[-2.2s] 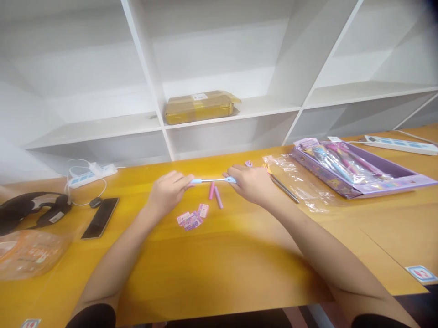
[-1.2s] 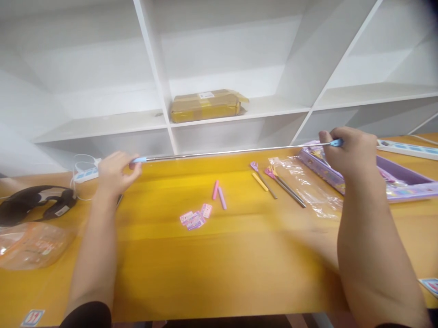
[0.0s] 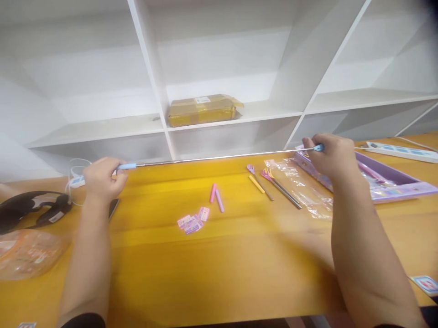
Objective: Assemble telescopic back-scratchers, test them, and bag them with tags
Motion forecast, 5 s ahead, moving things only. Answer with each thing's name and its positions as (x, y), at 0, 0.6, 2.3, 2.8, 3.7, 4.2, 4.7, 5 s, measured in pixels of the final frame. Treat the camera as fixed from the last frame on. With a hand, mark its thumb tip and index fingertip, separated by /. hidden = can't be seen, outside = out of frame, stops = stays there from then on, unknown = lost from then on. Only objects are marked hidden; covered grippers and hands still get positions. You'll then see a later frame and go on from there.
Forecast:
blue telescopic back-scratcher: (220, 158) (222, 157) (201, 181) (203, 183) (220, 191) (215, 187) (227, 181) (217, 202)
clear plastic bag: (299, 188) (299, 188) (299, 188) (301, 188) (218, 189) (211, 185) (147, 168) (120, 157)
left hand: (123, 171)/(125, 170) (125, 171)/(127, 169) (187, 185)/(192, 182) (188, 187)/(193, 184) (220, 214)/(222, 215) (223, 211)/(222, 216) (188, 176)/(188, 177) (180, 170)/(174, 168)

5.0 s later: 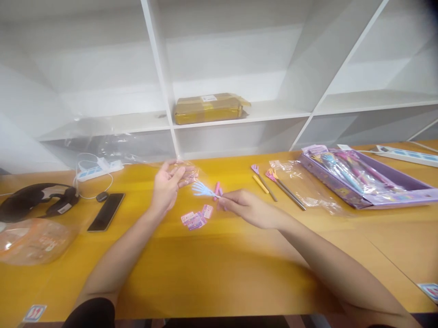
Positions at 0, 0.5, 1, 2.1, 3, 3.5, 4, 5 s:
blue telescopic back-scratcher: (222, 199) (226, 187) (226, 188) (207, 175) (196, 177) (191, 178) (184, 170) (206, 175)
clear plastic bag: (130, 151) (150, 160) (158, 161) (156, 163) (176, 170) (186, 174) (190, 174) (205, 174)
left hand: (187, 166)/(180, 164) (193, 171)/(191, 170) (200, 176)/(202, 175) (194, 172)/(194, 171) (202, 177)/(199, 177) (213, 187)/(214, 188) (211, 187)/(212, 188) (211, 187)/(217, 192)
right hand: (218, 197)/(224, 214) (224, 187)/(223, 201) (226, 188)/(223, 200) (231, 179)/(233, 190) (228, 190)/(229, 190) (221, 192)/(222, 194) (221, 209)/(218, 193) (217, 197)/(218, 198)

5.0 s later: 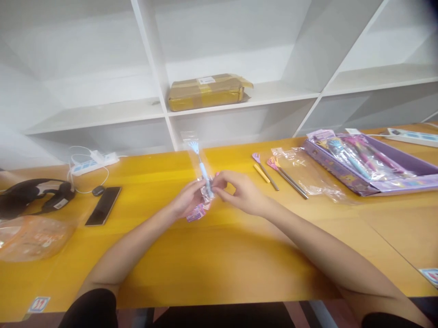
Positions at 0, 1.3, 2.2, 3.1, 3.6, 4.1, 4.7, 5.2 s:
blue telescopic back-scratcher: (202, 167) (194, 166) (213, 172) (199, 222) (203, 228) (201, 228) (201, 238) (203, 244)
clear plastic bag: (200, 166) (184, 157) (214, 171) (199, 218) (203, 225) (201, 225) (201, 233) (203, 237)
pink paper tag: (205, 205) (205, 205) (205, 205) (205, 205) (205, 205) (207, 202) (228, 211) (207, 188)
left hand: (208, 179)/(214, 184) (214, 188)/(216, 190) (208, 182)/(210, 185) (197, 178)/(194, 172) (202, 180)/(200, 179) (205, 177)/(200, 186) (206, 176)/(203, 183) (205, 175)/(208, 185)
right hand: (214, 189)/(215, 191) (211, 186)/(218, 195) (214, 192)/(219, 203) (210, 205)/(222, 210) (223, 190)/(230, 192) (210, 208)/(206, 205) (223, 212)/(219, 211) (209, 194)/(216, 195)

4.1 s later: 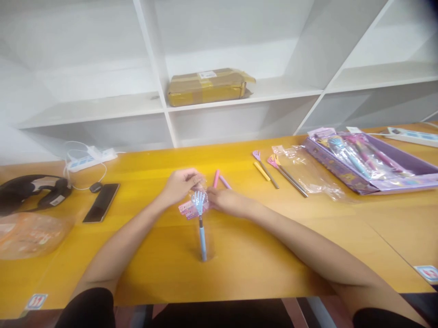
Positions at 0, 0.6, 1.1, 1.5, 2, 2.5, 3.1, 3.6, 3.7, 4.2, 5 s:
blue telescopic back-scratcher: (201, 226) (200, 236) (203, 242) (206, 240) (207, 240) (209, 246) (207, 239) (214, 239) (216, 231) (212, 225) (201, 220)
clear plastic bag: (201, 223) (201, 231) (203, 235) (208, 234) (208, 232) (210, 237) (207, 232) (215, 230) (217, 224) (214, 220) (203, 214)
pink paper tag: (207, 200) (227, 210) (209, 187) (213, 177) (215, 173) (212, 185) (206, 188) (219, 188) (222, 183) (215, 178) (215, 174)
left hand: (205, 175)/(200, 183) (206, 173)/(203, 181) (205, 172)/(209, 183) (210, 179)/(210, 183) (206, 173)/(212, 180) (208, 177)/(214, 184) (202, 172)/(210, 176) (215, 182)/(222, 175) (222, 190)/(224, 180) (215, 181)/(220, 183) (209, 178)/(209, 184)
right hand: (209, 205)/(205, 202) (223, 210)/(219, 208) (209, 191)/(216, 193) (214, 179)/(219, 177) (222, 175)/(226, 172) (222, 184)/(213, 181) (217, 192)/(207, 188) (221, 174)/(220, 174) (224, 170)/(223, 170) (219, 179)/(216, 178) (214, 182)/(223, 172)

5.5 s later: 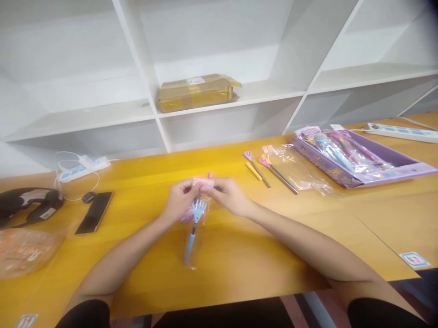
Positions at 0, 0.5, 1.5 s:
blue telescopic back-scratcher: (193, 232) (200, 236) (206, 223)
clear plastic bag: (195, 226) (202, 230) (207, 218)
left hand: (203, 182)/(206, 186) (205, 187)/(202, 199) (197, 183)/(192, 197)
right hand: (200, 188)/(204, 196) (207, 190)/(207, 198) (215, 187)/(213, 191)

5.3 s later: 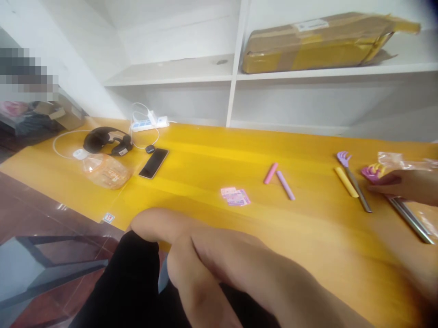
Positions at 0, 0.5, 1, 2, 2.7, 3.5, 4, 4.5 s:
pink handle grip: (271, 173) (271, 173) (270, 168) (236, 134) (232, 139) (221, 131) (216, 122) (218, 128)
metal rod with pink claw: (399, 207) (399, 199) (399, 193) outside outside (400, 133) (382, 118) (359, 128)

